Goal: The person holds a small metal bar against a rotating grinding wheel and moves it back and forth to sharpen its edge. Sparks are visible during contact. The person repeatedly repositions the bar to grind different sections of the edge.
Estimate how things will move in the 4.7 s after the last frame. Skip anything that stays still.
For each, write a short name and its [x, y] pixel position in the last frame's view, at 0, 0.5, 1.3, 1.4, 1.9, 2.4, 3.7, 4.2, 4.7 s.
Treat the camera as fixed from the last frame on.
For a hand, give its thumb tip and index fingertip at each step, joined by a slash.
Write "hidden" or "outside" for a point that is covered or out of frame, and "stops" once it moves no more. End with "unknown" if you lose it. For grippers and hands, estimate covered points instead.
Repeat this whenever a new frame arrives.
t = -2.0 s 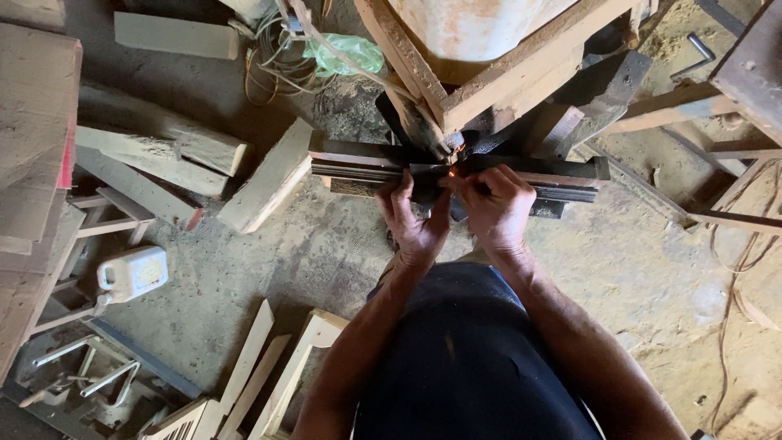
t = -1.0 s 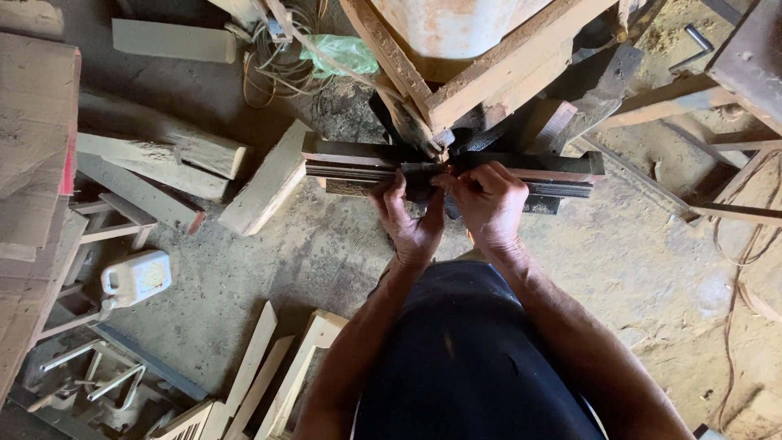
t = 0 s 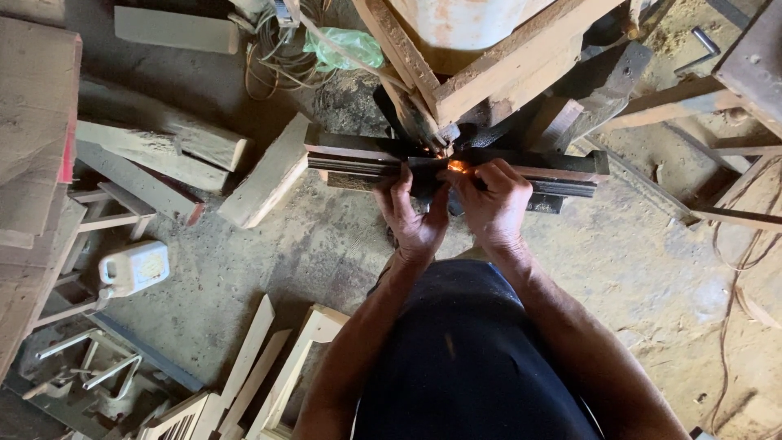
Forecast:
small dark flat metal blade: [428, 171] [429, 172] [439, 174] [439, 174] [450, 172] [452, 173] [425, 171] stops
left hand: [445, 181]/[411, 166] [449, 181]/[413, 164] [456, 181]/[426, 170] [457, 178]/[426, 168] [467, 184]/[440, 171] [469, 179]/[441, 165] [450, 182]/[412, 167] stops
right hand: [447, 169]/[470, 184] [451, 169]/[465, 183] [463, 170]/[473, 187] [462, 169]/[467, 184] [472, 171]/[477, 186] [474, 171]/[475, 179] [448, 170]/[466, 184] [453, 170]/[466, 183] [442, 168]/[463, 181]

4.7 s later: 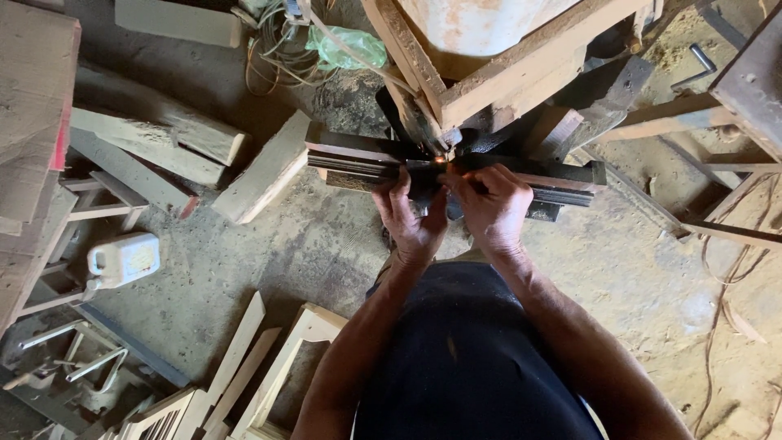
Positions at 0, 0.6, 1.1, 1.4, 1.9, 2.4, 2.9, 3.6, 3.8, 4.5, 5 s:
small dark flat metal blade: [425, 174] [426, 175] [426, 175] [430, 175] [436, 176] [445, 175] [455, 175] [463, 176] [459, 176] [443, 173] [429, 170]
left hand: [443, 185]/[411, 169] [443, 182]/[411, 171] [443, 183]/[411, 171] [449, 183]/[418, 175] [453, 183]/[423, 170] [461, 185]/[430, 168] [470, 184]/[441, 168] [477, 186]/[448, 166] [474, 187]/[447, 174] [459, 179]/[434, 169] [443, 181]/[415, 164]
right hand: [442, 172]/[463, 186] [447, 174]/[467, 189] [448, 173]/[466, 188] [452, 172]/[469, 192] [461, 172]/[469, 191] [469, 173]/[479, 194] [480, 174]/[477, 173] [481, 176]/[481, 182] [482, 175]/[479, 179] [462, 171]/[465, 175] [452, 170]/[451, 175]

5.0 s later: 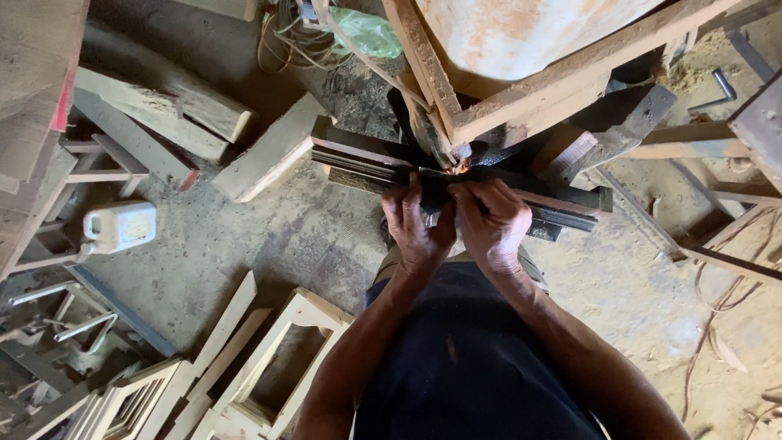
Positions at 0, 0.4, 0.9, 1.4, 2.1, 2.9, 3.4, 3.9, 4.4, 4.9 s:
small dark flat metal blade: [435, 183] [429, 181] [427, 182] [427, 181] [436, 185] [449, 187] [458, 188] [464, 188] stops
left hand: [449, 195]/[422, 176] [445, 189]/[415, 174] [443, 186]/[414, 171] [442, 188]/[414, 174] [452, 194]/[425, 178] [466, 196]/[437, 181] [472, 200]/[448, 185] [481, 200]/[451, 182] stops
right hand: [459, 186]/[457, 191] [456, 183]/[453, 189] [452, 182]/[450, 188] [454, 183]/[451, 189] [467, 185]/[459, 191] [477, 184]/[470, 192] [483, 188]/[479, 195] [488, 188]/[487, 196] stops

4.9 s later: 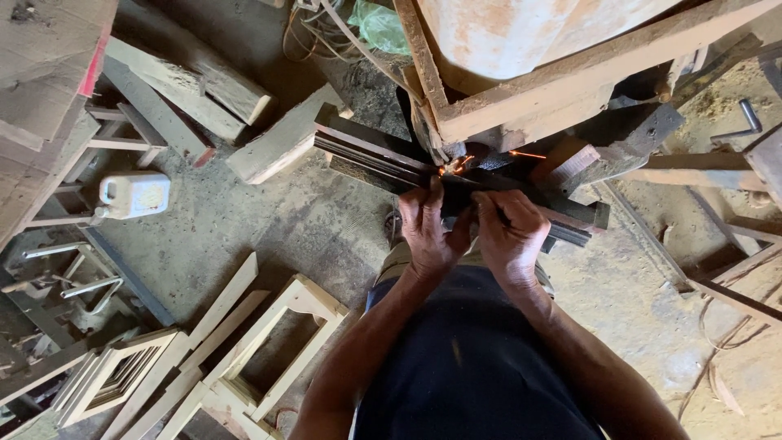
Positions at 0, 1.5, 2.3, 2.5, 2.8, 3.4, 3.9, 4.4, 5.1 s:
small dark flat metal blade: [458, 189] [419, 177] [426, 177] [430, 180] [440, 184] [457, 191] [452, 188] [434, 182] [397, 187]
left hand: [472, 205]/[443, 183] [435, 189]/[401, 165] [442, 191]/[411, 168] [446, 191]/[418, 171] [456, 194]/[433, 177] [472, 204]/[443, 181] [466, 201]/[434, 176] [450, 196]/[418, 171] [415, 199]/[385, 178]
right hand: [481, 193]/[478, 197] [439, 177]/[436, 186] [447, 178]/[444, 190] [451, 180]/[450, 194] [462, 186]/[461, 194] [481, 191]/[478, 199] [476, 186]/[471, 193] [458, 183]/[456, 191] [427, 198]/[431, 204]

